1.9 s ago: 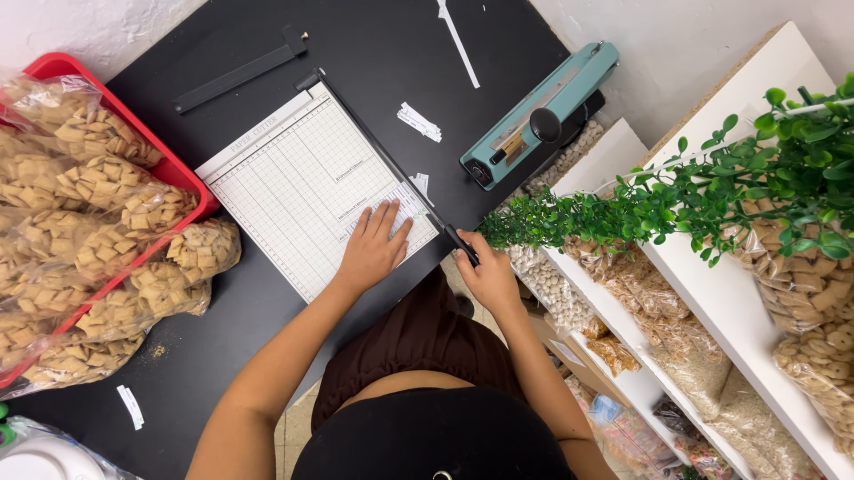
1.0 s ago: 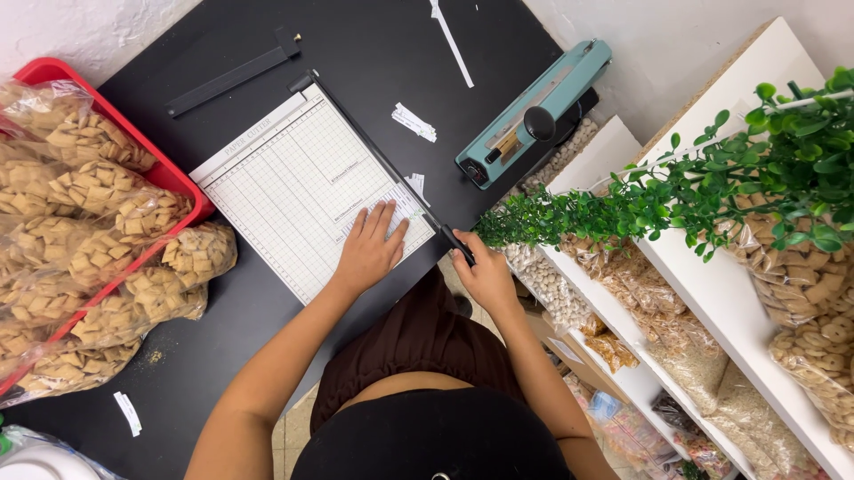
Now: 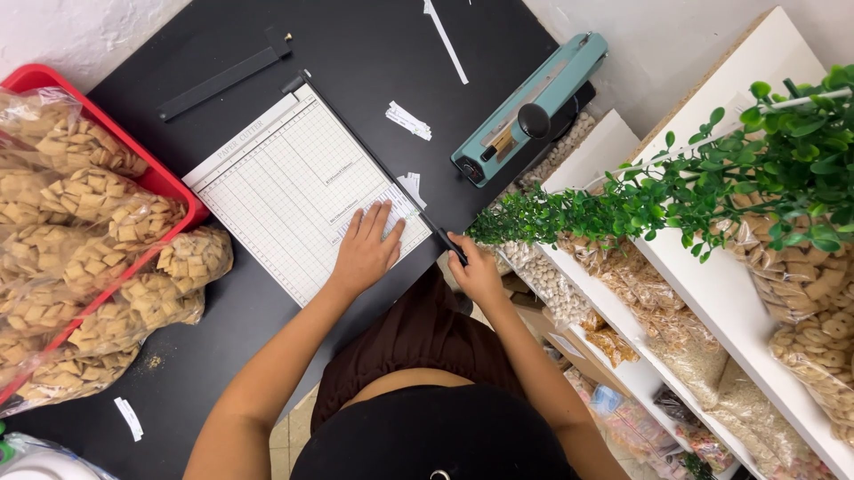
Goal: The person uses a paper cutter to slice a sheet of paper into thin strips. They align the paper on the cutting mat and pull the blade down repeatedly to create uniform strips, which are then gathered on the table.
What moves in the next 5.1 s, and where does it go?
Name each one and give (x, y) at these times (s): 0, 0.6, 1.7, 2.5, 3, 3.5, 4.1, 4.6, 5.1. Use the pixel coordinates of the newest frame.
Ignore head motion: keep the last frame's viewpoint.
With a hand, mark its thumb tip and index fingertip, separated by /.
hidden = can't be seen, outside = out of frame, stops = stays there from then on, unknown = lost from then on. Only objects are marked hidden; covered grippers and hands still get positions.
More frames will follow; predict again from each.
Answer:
black paper cutter blade arm: (386, 168) (390, 172) (426, 188) (387, 171) stops
right hand: (451, 249)/(447, 235) (454, 257)/(452, 238) (526, 258)/(496, 173) (448, 254)/(451, 223) stops

